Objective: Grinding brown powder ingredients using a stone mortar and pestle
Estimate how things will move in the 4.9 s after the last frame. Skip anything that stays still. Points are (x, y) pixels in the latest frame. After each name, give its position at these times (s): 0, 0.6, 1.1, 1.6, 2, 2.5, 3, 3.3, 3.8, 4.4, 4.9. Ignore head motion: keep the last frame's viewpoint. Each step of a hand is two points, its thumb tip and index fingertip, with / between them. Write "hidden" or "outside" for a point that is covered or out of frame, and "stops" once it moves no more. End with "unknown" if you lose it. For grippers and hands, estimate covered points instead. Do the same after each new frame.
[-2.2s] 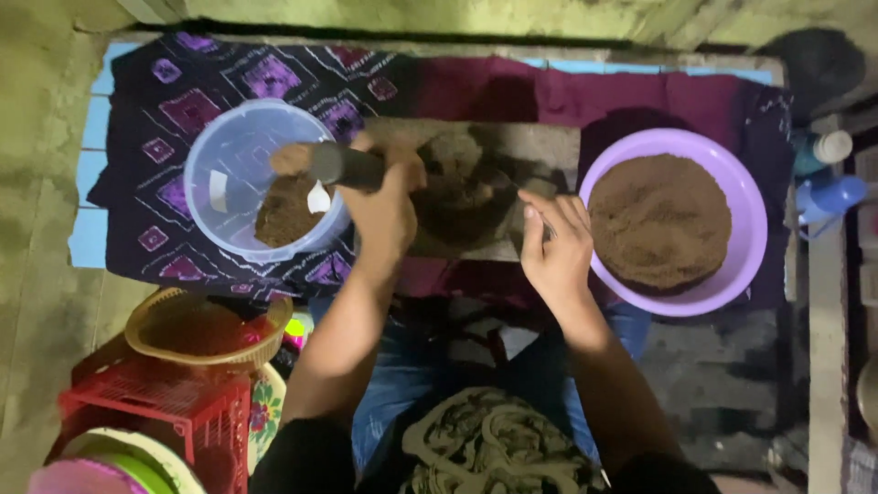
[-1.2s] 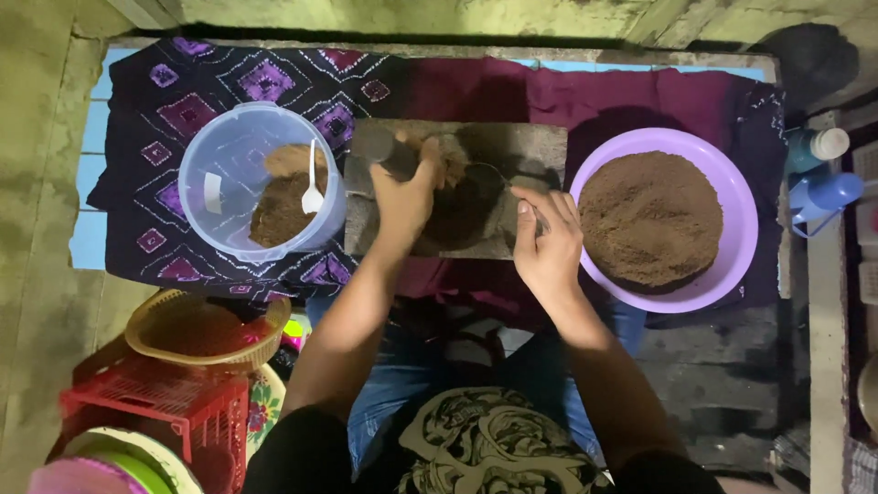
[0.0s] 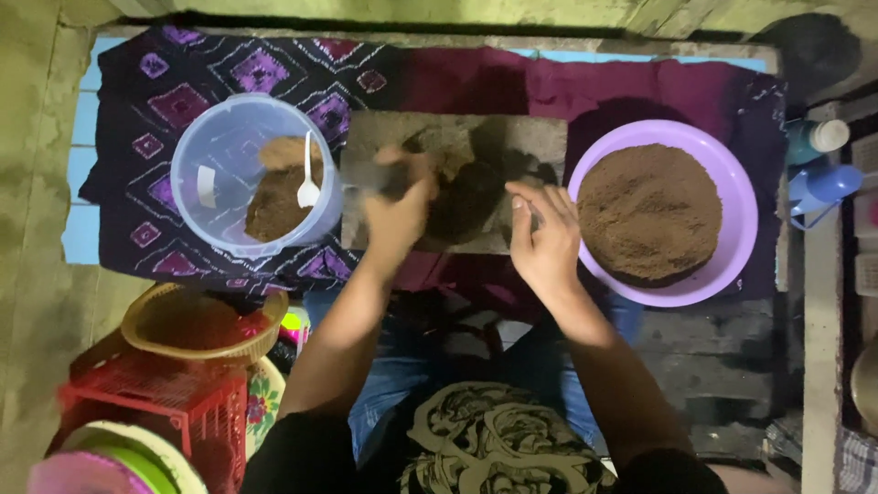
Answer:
dark stone pestle: (386, 178) (372, 183) (370, 170) (381, 173) (374, 179) (390, 173) (368, 171) (384, 176) (405, 172) (365, 189) (381, 168)
left hand: (420, 163)/(414, 172) (422, 164)/(405, 173) (414, 143)/(397, 167) (413, 155)/(403, 166) (416, 168)/(401, 178) (416, 152)/(417, 180) (402, 147)/(394, 175) (421, 159)/(415, 179) (435, 151)/(433, 182) (404, 155)/(404, 187) (422, 142)/(419, 164)

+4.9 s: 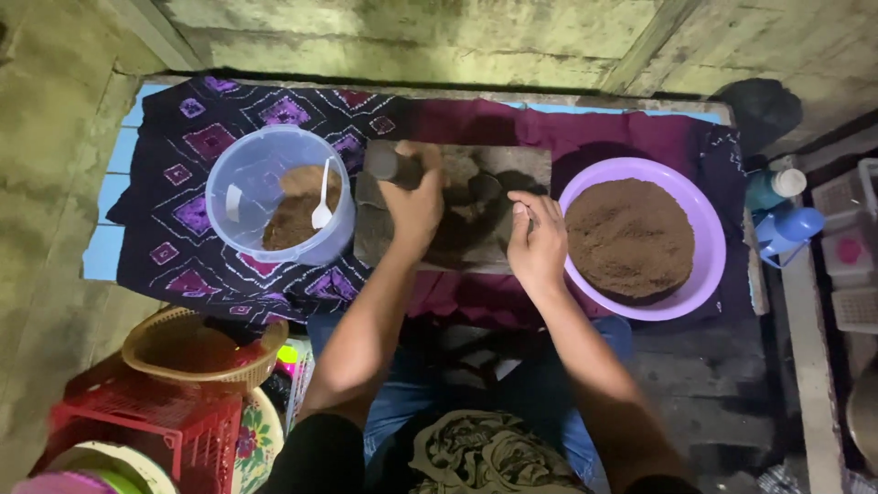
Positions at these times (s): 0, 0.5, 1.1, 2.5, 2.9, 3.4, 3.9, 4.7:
dark stone pestle: (401, 170) (412, 188) (403, 203) (418, 185) (422, 178) (410, 205) (384, 201) (400, 188)
left hand: (436, 150)/(433, 167) (444, 173)/(446, 201) (437, 181)/(429, 207) (438, 161)/(437, 185) (448, 174)/(443, 178) (430, 184)/(430, 207) (414, 175)/(417, 197) (436, 164)/(432, 182)
right hand: (520, 206)/(508, 197) (518, 204)/(505, 194) (519, 204)/(507, 196) (535, 206)/(521, 197) (538, 204)/(522, 197) (515, 211)/(501, 191) (501, 207)/(493, 190) (511, 206)/(500, 188)

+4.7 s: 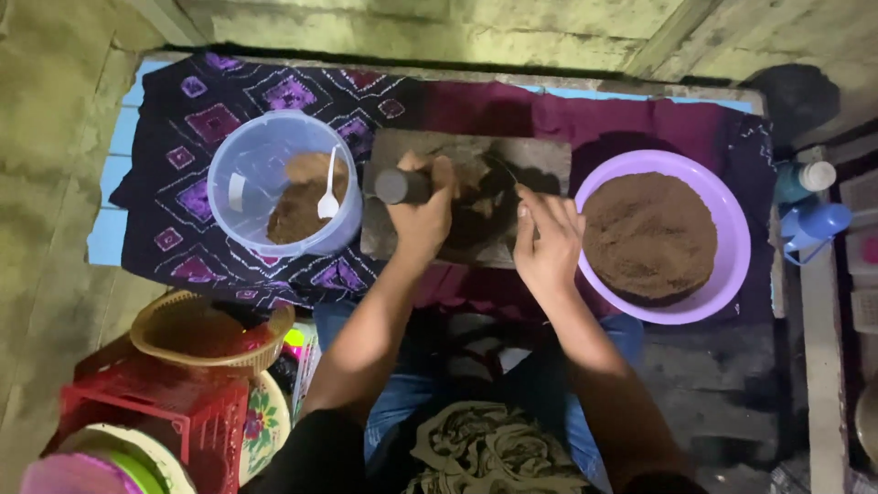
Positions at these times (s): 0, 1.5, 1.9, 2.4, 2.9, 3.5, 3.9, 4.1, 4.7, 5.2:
dark stone pestle: (409, 187) (411, 176) (415, 181) (404, 184) (400, 172) (411, 192) (419, 195) (419, 191) (409, 222) (434, 182)
metal spoon: (514, 180) (513, 185) (507, 202) (511, 201) (514, 198) (516, 190) stops
left hand: (448, 161)/(443, 181) (432, 160)/(428, 177) (442, 165)/(442, 188) (432, 168)/(425, 193) (434, 154)/(429, 173) (450, 171)/(443, 187) (457, 184)/(452, 196) (448, 167)/(443, 192) (448, 190)/(442, 219) (460, 164)/(456, 191)
right hand: (524, 207)/(513, 188) (522, 209)/(512, 188) (513, 216)/(504, 204) (517, 218)/(509, 206) (524, 221)/(515, 205) (525, 211)/(517, 196) stops

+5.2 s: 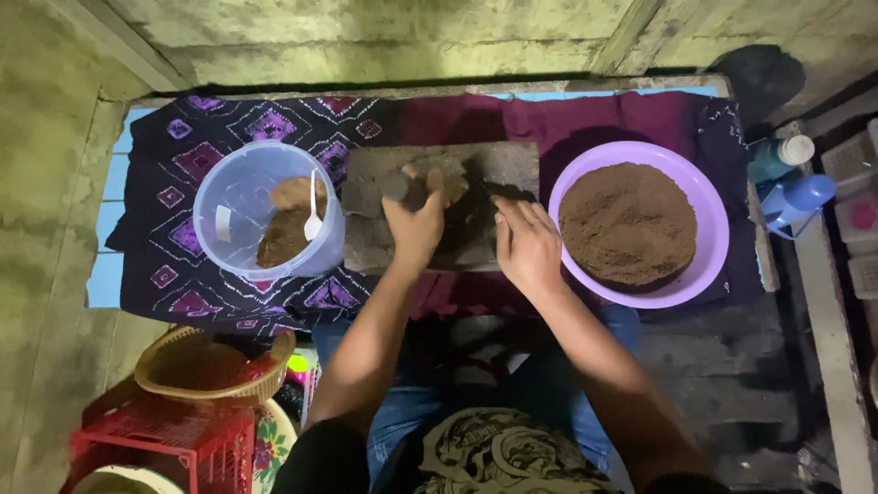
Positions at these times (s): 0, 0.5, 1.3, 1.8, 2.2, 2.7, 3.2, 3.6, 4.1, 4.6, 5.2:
dark stone pestle: (407, 192) (411, 180) (398, 180) (360, 193) (341, 181) (337, 171) (338, 175) (340, 174) (342, 172) (337, 174) (360, 178)
metal spoon: (488, 193) (488, 194) (481, 183) (472, 209) (474, 200) (460, 175) (469, 195) (460, 215) (471, 189) (461, 211) (469, 190)
left hand: (431, 173)/(430, 199) (437, 172)/(442, 183) (421, 167)/(417, 187) (393, 177)/(396, 197) (370, 163)/(375, 182) (368, 151)/(376, 168) (369, 157)/(376, 175) (370, 158)/(378, 175) (373, 158)/(375, 162) (369, 156)/(366, 167) (387, 159)/(383, 186)
right hand: (501, 213)/(491, 200) (499, 213)/(489, 199) (501, 212)/(489, 197) (490, 219)/(482, 213) (494, 213)/(481, 208) (474, 176)/(468, 181) (489, 203)/(484, 201) (481, 218)/(475, 219) (489, 205)/(489, 198) (481, 217)/(469, 213) (486, 197)/(489, 201)

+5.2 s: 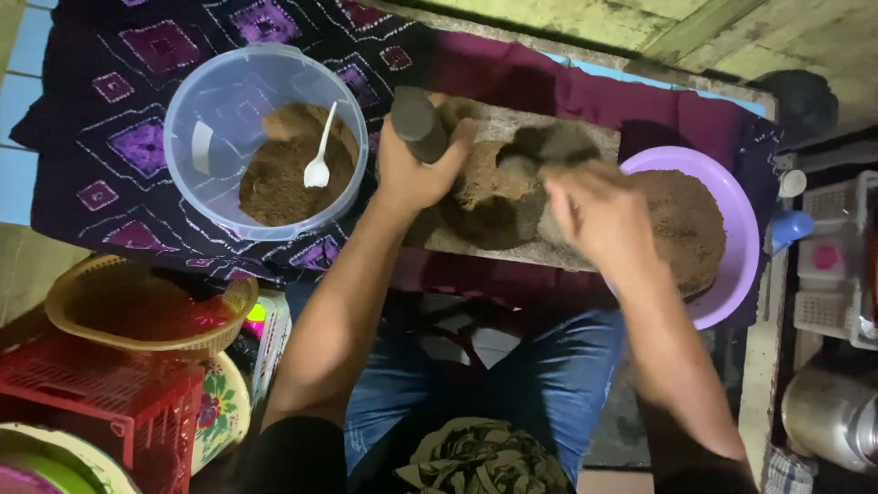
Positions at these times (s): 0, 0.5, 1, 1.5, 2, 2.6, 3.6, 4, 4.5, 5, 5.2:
dark stone pestle: (424, 134) (408, 133) (401, 133) (399, 136) (396, 135) (399, 140) (398, 147) (393, 150) (386, 146) (405, 142) (480, 158)
metal spoon: (530, 167) (513, 183) (512, 187) (512, 202) (510, 215) (500, 226) (553, 168) (532, 193) (512, 197) (559, 186) (561, 188)
left hand: (468, 116)/(453, 152) (457, 123)/(452, 127) (450, 126)/(434, 89) (449, 128)/(443, 136) (447, 127)/(437, 132) (450, 132)/(440, 141) (451, 132)/(437, 145) (444, 137)/(437, 143) (438, 132)/(426, 140) (468, 128)/(455, 140) (521, 156)/(510, 168)
right hand: (552, 184)/(547, 186) (536, 185)/(523, 181) (533, 189)/(529, 189) (535, 202)/(525, 196) (541, 222)/(528, 226) (526, 231)/(513, 226) (575, 189)/(571, 182) (543, 194)/(530, 192) (540, 227)/(527, 214) (575, 232)/(575, 211) (576, 222)/(567, 206)

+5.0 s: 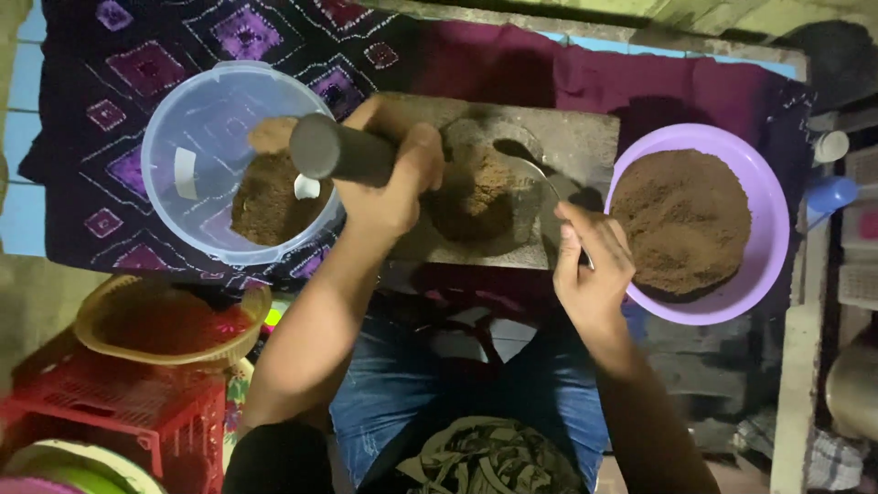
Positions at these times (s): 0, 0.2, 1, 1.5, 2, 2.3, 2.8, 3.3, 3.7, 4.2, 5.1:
dark stone pestle: (359, 155) (447, 163) (421, 167) (423, 148) (412, 137) (423, 162) (396, 208) (354, 192) (338, 176) (366, 209) (393, 173)
metal spoon: (546, 181) (545, 184) (543, 193) (548, 185) (546, 187) (549, 195) (551, 201) (550, 190) (548, 187) (541, 194) (549, 189)
left hand: (426, 135)/(414, 148) (491, 158)/(479, 172) (469, 140)/(453, 158) (459, 130)/(458, 148) (451, 137)/(436, 137) (467, 146)/(461, 172) (447, 196)/(430, 213) (402, 156)/(397, 184) (385, 142)/(380, 169) (416, 169)/(415, 202) (445, 153)/(424, 157)
right hand: (565, 229)/(563, 207) (564, 219)/(552, 203) (558, 218)/(546, 205) (563, 216)/(549, 201) (561, 219)/(548, 201) (563, 217)/(549, 201) (562, 217)/(550, 200) (563, 217)/(549, 201) (561, 213)/(545, 197) (554, 212)/(539, 194) (563, 217)/(547, 202)

